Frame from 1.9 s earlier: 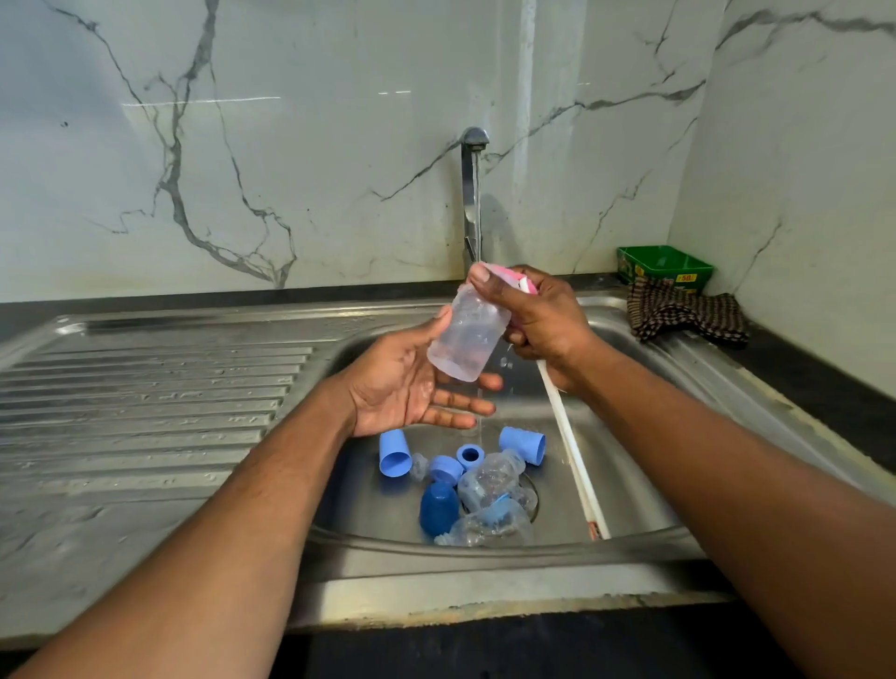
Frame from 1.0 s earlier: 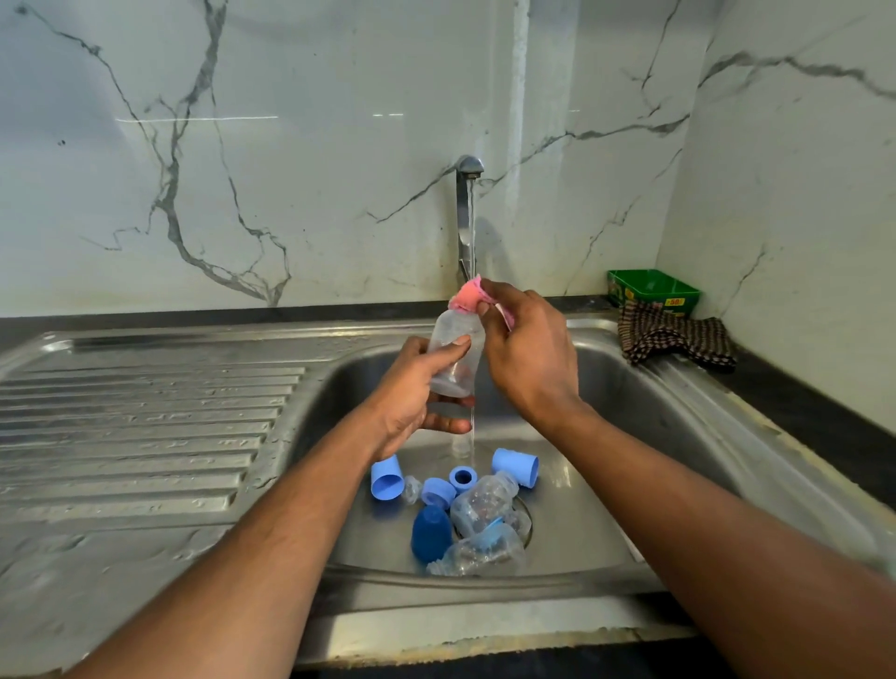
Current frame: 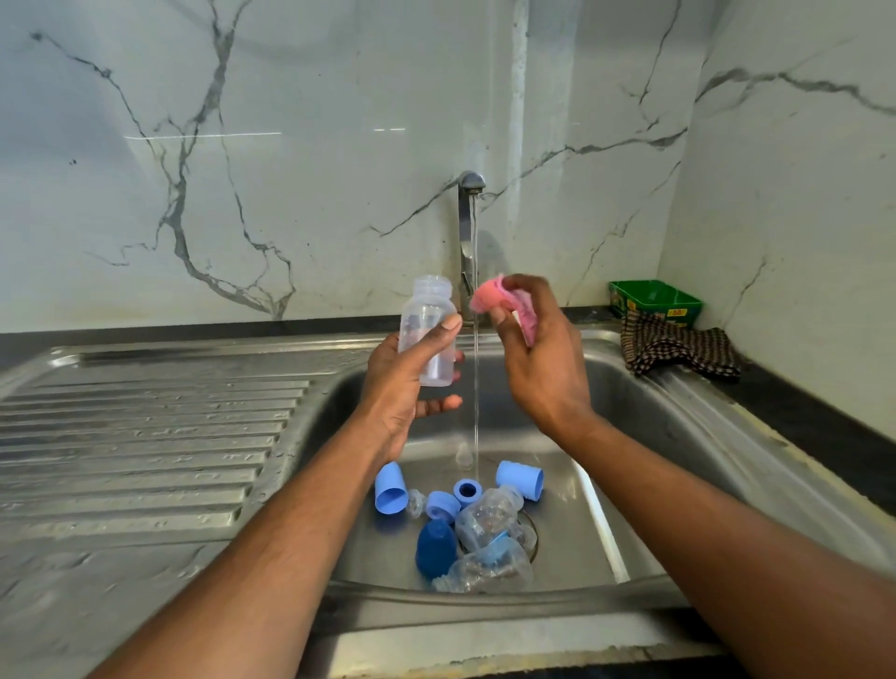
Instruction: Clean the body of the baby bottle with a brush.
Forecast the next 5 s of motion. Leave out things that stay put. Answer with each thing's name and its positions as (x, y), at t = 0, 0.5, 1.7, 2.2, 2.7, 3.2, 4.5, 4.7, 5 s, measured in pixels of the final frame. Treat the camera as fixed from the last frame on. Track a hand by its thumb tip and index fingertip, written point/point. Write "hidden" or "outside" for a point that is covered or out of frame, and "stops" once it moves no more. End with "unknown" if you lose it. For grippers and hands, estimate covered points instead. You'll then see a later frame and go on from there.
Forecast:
clear baby bottle: (428, 333) (441, 351) (435, 350) (445, 358) (443, 350) (465, 378) (398, 336) (417, 329) (421, 340)
pink sponge bottle brush with white handle: (510, 302) (487, 304) (485, 331) (507, 310) (494, 303) (529, 356) (468, 365) (475, 323) (477, 327)
left hand: (459, 322)/(452, 331) (434, 332)/(450, 339) (454, 312)/(464, 336) (449, 309)/(468, 346) (431, 295)/(472, 328) (493, 386)/(490, 365) (369, 297)/(409, 326) (382, 306)/(437, 321) (392, 311)/(441, 330)
right hand: (496, 303)/(503, 282) (475, 302)/(476, 288) (480, 324)/(475, 319) (504, 310)/(504, 305) (488, 302)/(486, 291) (504, 329)/(498, 345) (450, 358)/(458, 367) (460, 325)/(466, 316) (471, 325)/(466, 324)

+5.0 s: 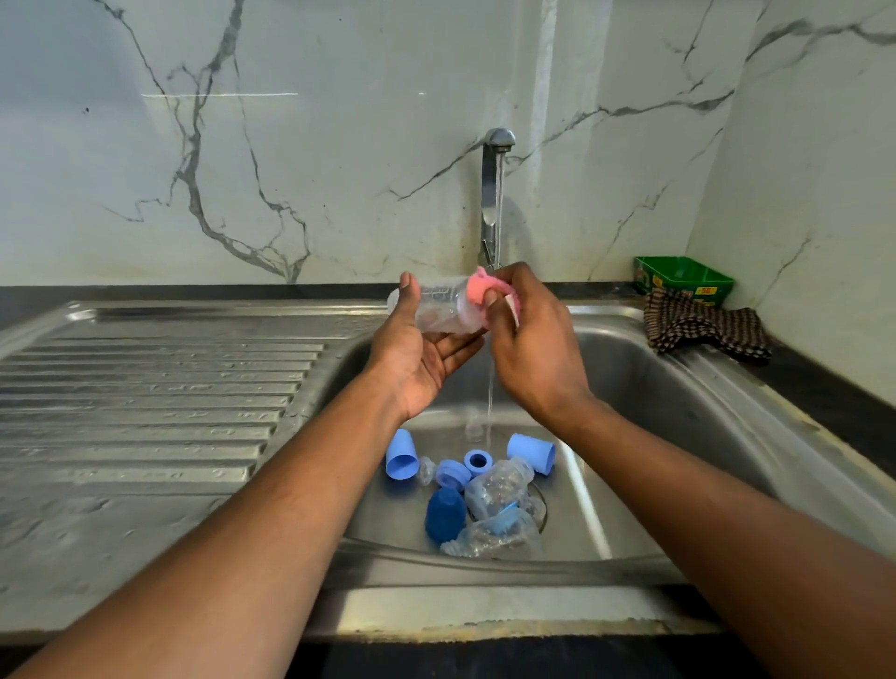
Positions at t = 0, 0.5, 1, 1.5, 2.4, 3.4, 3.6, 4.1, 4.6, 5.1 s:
clear baby bottle: (440, 305) (464, 333) (426, 340) (426, 325) (421, 340) (454, 321) (471, 304) (445, 275) (458, 344) (480, 327)
pink sponge bottle brush with white handle: (500, 293) (509, 290) (488, 309) (468, 322) (472, 355) (462, 328) (480, 312) (457, 280) (466, 347) (483, 328)
left hand: (411, 274)/(460, 296) (493, 373)/(462, 323) (450, 369)/(422, 321) (464, 359)/(444, 298) (426, 365)/(423, 314) (428, 280)/(425, 307) (439, 275)/(435, 294) (433, 338)/(451, 315) (446, 316)/(425, 330) (453, 313)/(448, 314)
right hand: (493, 291)/(488, 290) (499, 295)/(505, 279) (484, 312)/(469, 280) (474, 318)/(453, 300) (502, 386)/(533, 366) (504, 349)/(513, 378) (527, 333)/(527, 348) (510, 303)/(501, 332) (504, 345)/(514, 363) (528, 343)/(528, 360)

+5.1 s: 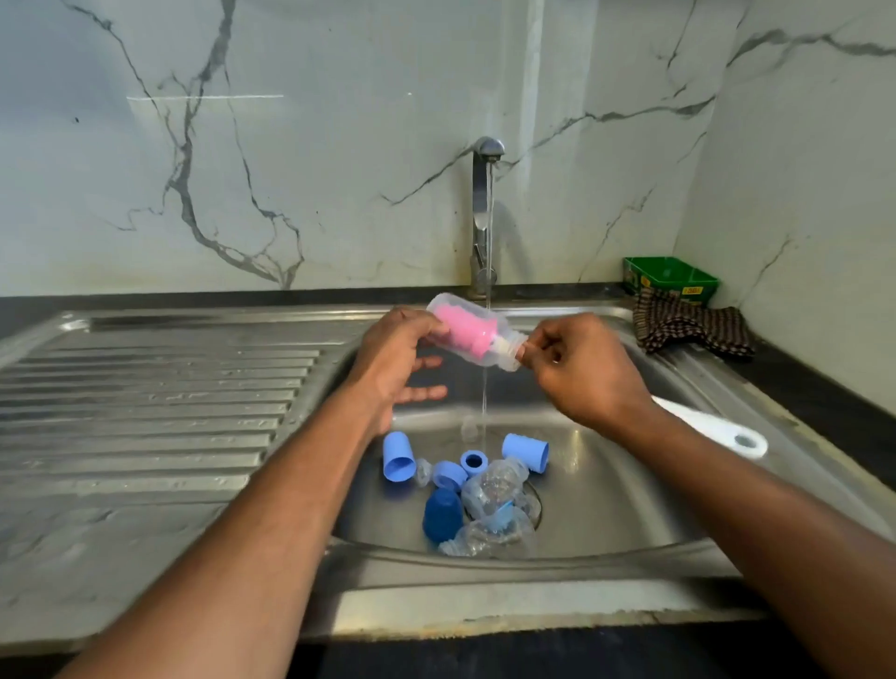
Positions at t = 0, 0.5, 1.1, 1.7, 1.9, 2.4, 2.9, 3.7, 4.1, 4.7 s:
clear baby bottle: (473, 332) (487, 311) (479, 320) (465, 321) (464, 311) (460, 327) (470, 314) (440, 314) (405, 319) (453, 323)
pink sponge bottle brush with white handle: (476, 333) (493, 309) (483, 320) (468, 321) (467, 310) (464, 324) (476, 311) (450, 316) (444, 334) (475, 322)
left hand: (446, 319)/(442, 319) (475, 306)/(463, 303) (448, 294)/(440, 305) (437, 264)/(428, 297) (435, 283)/(429, 297) (431, 270)/(413, 311) (433, 275)/(422, 299) (413, 277)/(394, 295) (375, 270)/(367, 281) (428, 312)/(420, 303)
right hand: (520, 347)/(520, 363) (537, 341)/(533, 355) (531, 335)/(531, 351) (520, 349)/(513, 355) (513, 340)/(510, 350) (505, 346)/(517, 359) (521, 343)/(540, 331) (504, 344)/(517, 339) (494, 352)/(505, 354) (525, 349)/(531, 337)

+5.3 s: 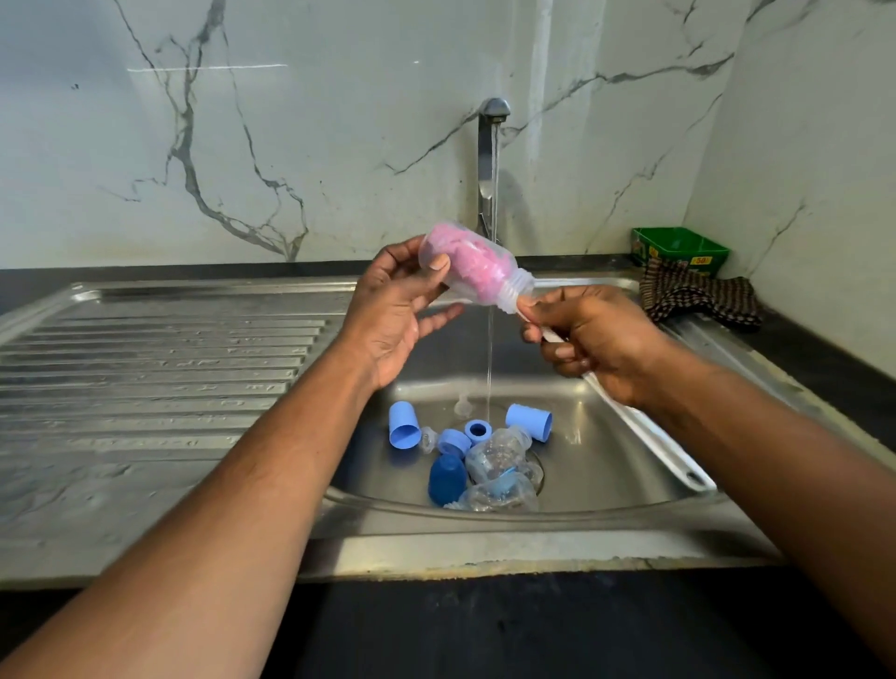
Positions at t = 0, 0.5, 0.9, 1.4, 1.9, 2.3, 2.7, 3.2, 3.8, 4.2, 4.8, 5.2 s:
clear baby bottle: (475, 266) (469, 259) (416, 284) (423, 284) (456, 285) (435, 284) (444, 276) (457, 280) (401, 285) (361, 282) (420, 286) (487, 290)
pink sponge bottle brush with white handle: (484, 272) (479, 266) (457, 300) (454, 298) (473, 287) (458, 298) (464, 285) (466, 275) (438, 294) (435, 306) (617, 187) (546, 243)
left hand: (448, 263)/(438, 250) (424, 232)/(433, 242) (426, 251)/(397, 264) (444, 259)/(405, 266) (467, 263)/(437, 267) (447, 263)/(415, 262) (451, 252)/(416, 255) (457, 279)/(441, 259) (368, 257)/(358, 267) (330, 248)/(313, 260) (377, 286)/(385, 288) (460, 295)/(487, 296)
right hand: (520, 310)/(530, 316) (519, 300)/(528, 307) (501, 315)/(518, 323) (509, 313)/(506, 308) (510, 312)/(525, 314) (500, 329)/(515, 328) (509, 301)/(532, 329) (514, 309)/(516, 338) (497, 319)/(517, 337) (498, 329)/(514, 323) (616, 249)/(593, 282) (551, 296)/(563, 326)

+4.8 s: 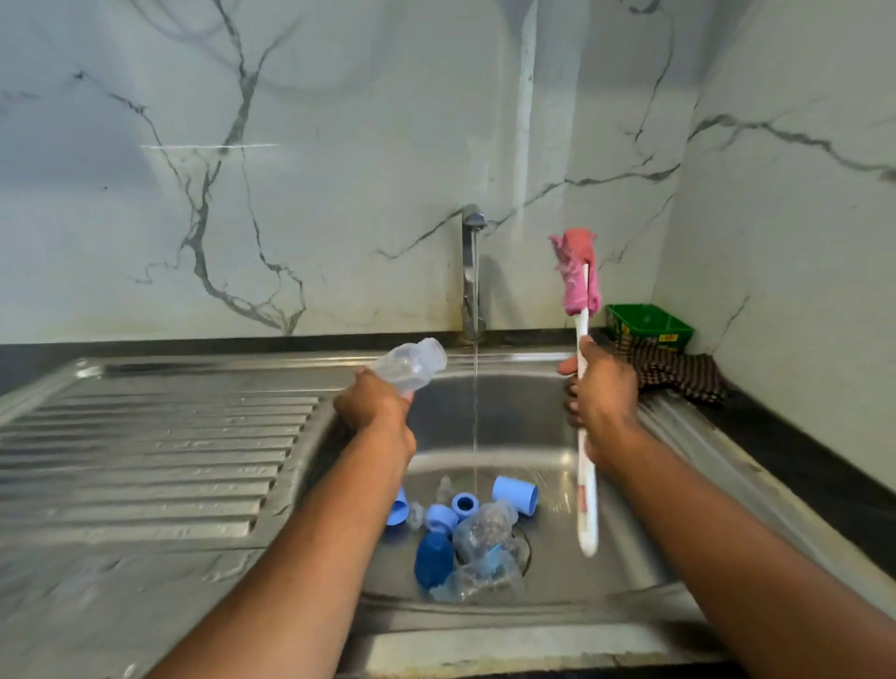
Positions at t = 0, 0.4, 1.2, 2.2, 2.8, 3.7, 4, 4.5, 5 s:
clear baby bottle: (407, 367) (470, 367) (473, 367) (475, 385) (481, 392) (270, 391) (127, 357) (67, 376) (80, 387)
pink sponge bottle brush with white handle: (580, 286) (522, 328) (503, 314) (506, 320) (499, 318) (312, 339) (173, 365) (156, 404) (162, 395)
left hand: (367, 368)/(375, 368) (445, 372)/(471, 372) (443, 361)/(479, 375) (472, 357)/(456, 370) (490, 361)/(464, 352) (290, 381)/(250, 346) (132, 319)/(92, 302) (89, 359)/(14, 341) (131, 398)/outside
right hand: (582, 338)/(564, 368) (529, 375)/(540, 405) (490, 356)/(501, 382) (498, 364)/(500, 381) (497, 355)/(494, 379) (358, 366)/(368, 406) (228, 407)/(224, 410) (225, 443)/(202, 417) (232, 431)/(214, 410)

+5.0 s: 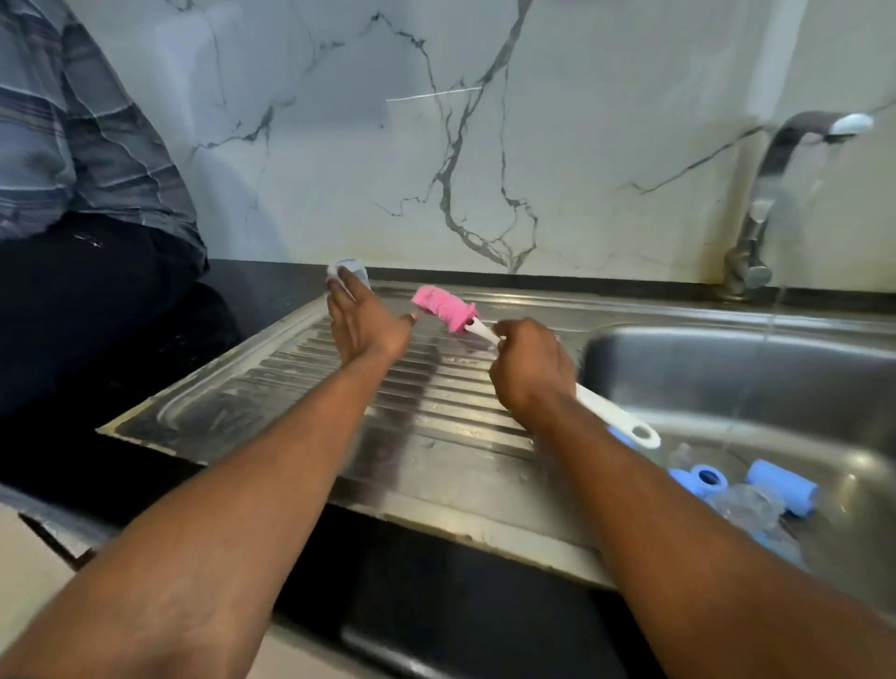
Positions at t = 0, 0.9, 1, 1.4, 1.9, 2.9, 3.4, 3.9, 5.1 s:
pink sponge bottle brush with white handle: (452, 311) (777, 434) (775, 435) (809, 385) (873, 330) outside (893, 298) outside (791, 315)
clear baby bottle: (780, 546) (771, 563) (772, 564) (813, 428) (779, 336) (770, 310) (811, 351) (808, 335) (752, 350)
left hand: (414, 312)/(334, 269) (812, 584)/(776, 529) (781, 584)/(772, 520) (808, 467)/(782, 399) (790, 332)/(724, 292) (730, 282)/(755, 315) (809, 376)/(785, 303) (820, 334)/(745, 316) (705, 317)/(747, 325)
right hand: (509, 353)/(488, 331) (873, 451)/(870, 461) (874, 453)/(869, 465) (892, 414)/outside outside outside outside outside (810, 334)/(769, 275)

